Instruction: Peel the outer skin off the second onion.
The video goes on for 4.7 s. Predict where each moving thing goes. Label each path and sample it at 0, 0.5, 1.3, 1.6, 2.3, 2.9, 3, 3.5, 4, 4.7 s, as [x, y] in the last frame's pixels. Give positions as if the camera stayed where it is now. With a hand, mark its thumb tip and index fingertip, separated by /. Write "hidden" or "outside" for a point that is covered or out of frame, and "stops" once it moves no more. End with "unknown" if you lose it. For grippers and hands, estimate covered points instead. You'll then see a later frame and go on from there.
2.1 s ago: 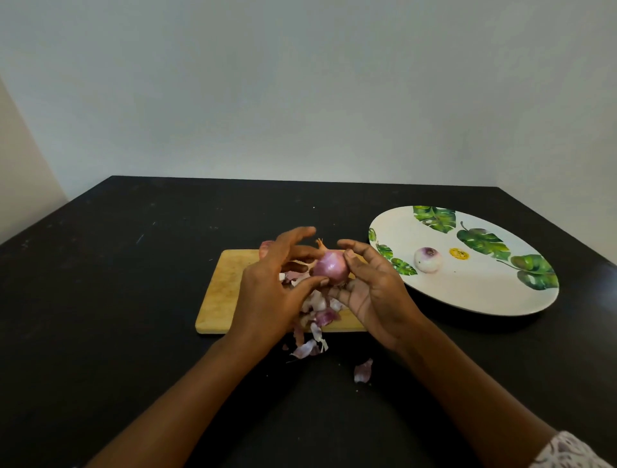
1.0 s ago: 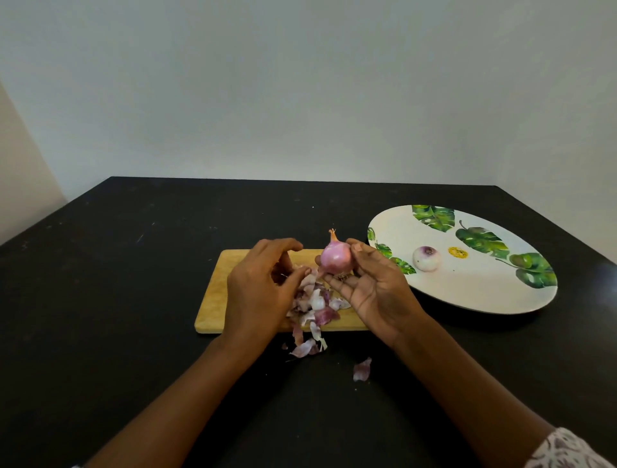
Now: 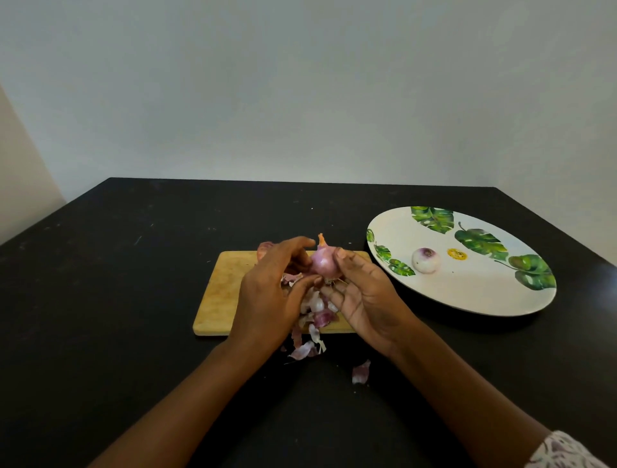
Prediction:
pink onion with dry stem: [327, 262] [340, 251] [328, 260] [326, 261] [326, 263] [324, 267] [324, 265] [329, 261] [322, 261] [319, 265]
left hand: [314, 275]/[315, 240] [311, 260]/[314, 254] [292, 254]/[289, 217] [325, 273]/[309, 224] [320, 273]/[314, 242] [314, 278]/[312, 247] [314, 274]/[313, 246] [275, 250]/[285, 286] [300, 258]/[304, 254] [299, 263]/[299, 267]
right hand: [335, 250]/[317, 249] [356, 239]/[333, 243] [341, 252]/[325, 240] [337, 254]/[320, 245] [336, 255]/[317, 247] [331, 257]/[315, 252] [334, 254]/[315, 250] [339, 255]/[325, 246] [329, 259]/[320, 242] [321, 269]/[321, 246]

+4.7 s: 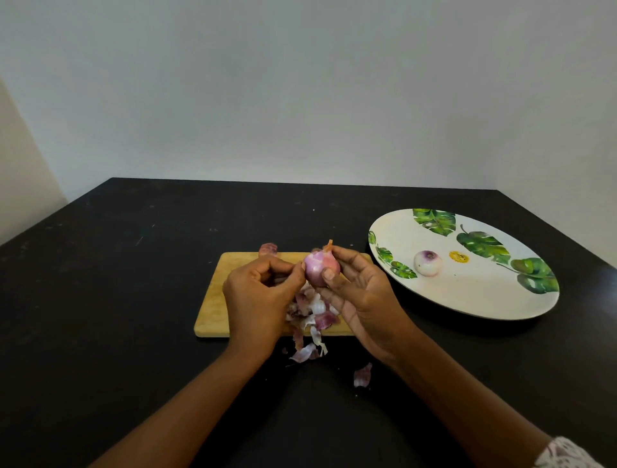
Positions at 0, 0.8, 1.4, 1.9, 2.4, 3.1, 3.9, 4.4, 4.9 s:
left hand: [301, 264]/[302, 269] [293, 261]/[289, 270] [292, 262]/[285, 284] [303, 260]/[304, 270] [294, 265]/[290, 279] [297, 259]/[304, 260] [308, 264]/[310, 248] [303, 262]/[307, 263] [312, 262]/[312, 247]
right hand: [324, 271]/[323, 247] [320, 274]/[320, 247] [322, 269]/[318, 245] [323, 270]/[320, 246] [318, 271]/[317, 247] [316, 275]/[324, 246] [327, 270]/[318, 245] [321, 273]/[317, 250] [340, 266]/[330, 246]

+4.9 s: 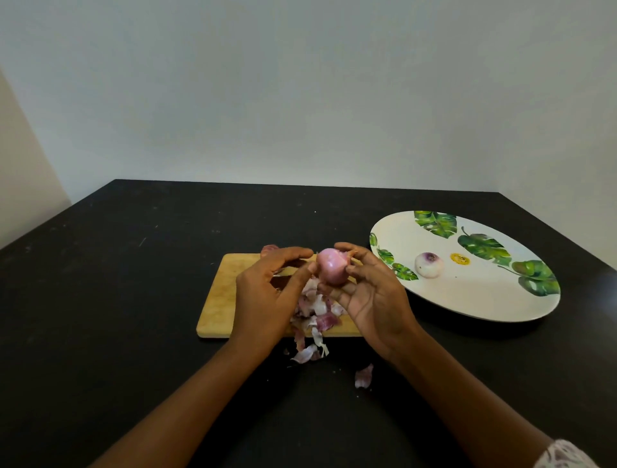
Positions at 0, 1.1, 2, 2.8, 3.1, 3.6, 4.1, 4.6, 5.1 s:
left hand: [314, 264]/[313, 249] [302, 277]/[311, 260] [323, 281]/[327, 253] [318, 278]/[314, 246] [319, 276]/[311, 239] [320, 280]/[313, 248] [317, 274]/[309, 238] [308, 272]/[314, 252] [303, 272]/[312, 245]
right hand: [341, 268]/[331, 248] [354, 262]/[340, 250] [337, 260]/[319, 255] [335, 257]/[319, 251] [334, 258]/[321, 247] [334, 260]/[319, 250] [337, 260]/[320, 249] [337, 258]/[318, 249] [351, 251]/[338, 249]

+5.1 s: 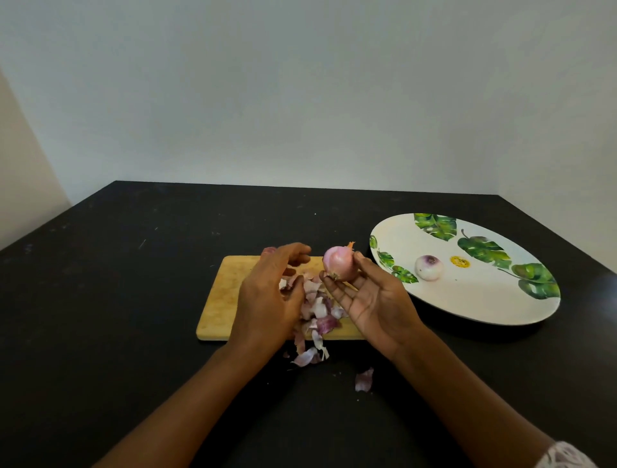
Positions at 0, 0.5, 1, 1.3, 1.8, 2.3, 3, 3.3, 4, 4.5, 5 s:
pink onion with dry stem: [339, 262] [326, 267] [324, 269] [323, 267] [323, 269] [323, 271] [326, 264] [329, 263] [343, 262] [336, 266] [331, 270]
left hand: [304, 275]/[312, 247] [316, 275]/[305, 252] [314, 279]/[299, 257] [317, 276]/[304, 253] [316, 279]/[299, 256] [315, 279]/[307, 256] [309, 272]/[305, 250] [309, 272]/[306, 245] [309, 272]/[297, 237] [306, 263]/[308, 237] [328, 281]/[318, 245]
right hand: [352, 254]/[338, 252] [332, 268]/[325, 247] [331, 271]/[322, 251] [329, 269]/[322, 248] [328, 273]/[322, 253] [328, 275]/[324, 254] [336, 264]/[325, 246] [338, 261]/[326, 245] [360, 255]/[333, 250] [341, 261]/[323, 250] [340, 274]/[317, 254]

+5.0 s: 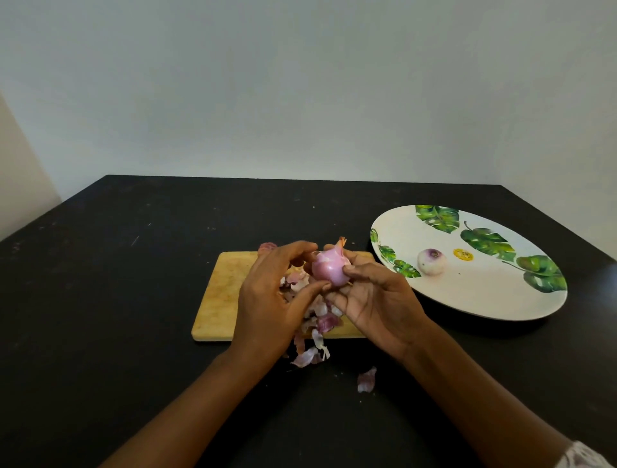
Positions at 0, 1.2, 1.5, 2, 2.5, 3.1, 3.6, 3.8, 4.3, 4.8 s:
pink onion with dry stem: [332, 267] [330, 270] [331, 269] [344, 256] [354, 253] [345, 254] [334, 264] [330, 265] stops
left hand: [328, 279]/[317, 241] [323, 282]/[317, 242] [321, 279]/[309, 235] [328, 290]/[329, 273] [328, 289]/[329, 275] [310, 279]/[310, 263] [315, 273]/[314, 234] [330, 280]/[316, 236] [324, 279]/[316, 241] [330, 282]/[312, 235]
right hand: [341, 271]/[316, 250] [333, 269]/[320, 253] [334, 268]/[320, 252] [351, 249]/[340, 247] [365, 238]/[347, 248] [353, 247]/[341, 245] [346, 262]/[326, 253] [343, 258]/[323, 255] [334, 260]/[312, 260] [336, 264]/[317, 257]

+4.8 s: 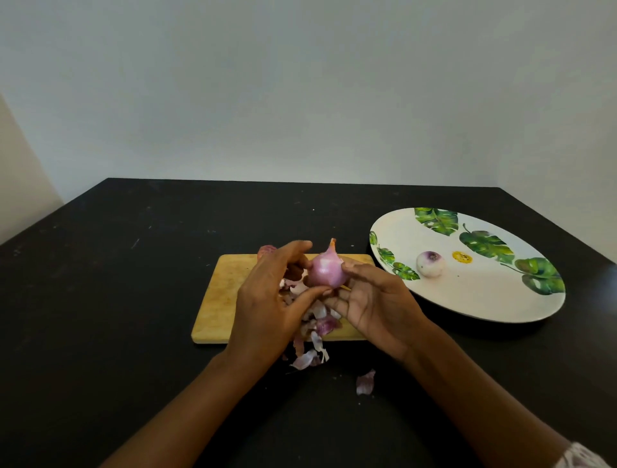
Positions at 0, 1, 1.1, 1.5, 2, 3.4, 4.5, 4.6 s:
left hand: [328, 284]/[310, 238] [335, 301]/[328, 258] [336, 300]/[327, 251] [311, 276]/[311, 231] [333, 303]/[328, 265] [323, 301]/[327, 262] [331, 283]/[323, 240] [325, 286]/[324, 241]
right hand: [335, 266]/[316, 260] [327, 273]/[304, 267] [328, 271]/[304, 266] [335, 268]/[315, 262] [331, 267]/[310, 264] [341, 256]/[328, 254] [335, 255]/[316, 261] [333, 258]/[316, 263]

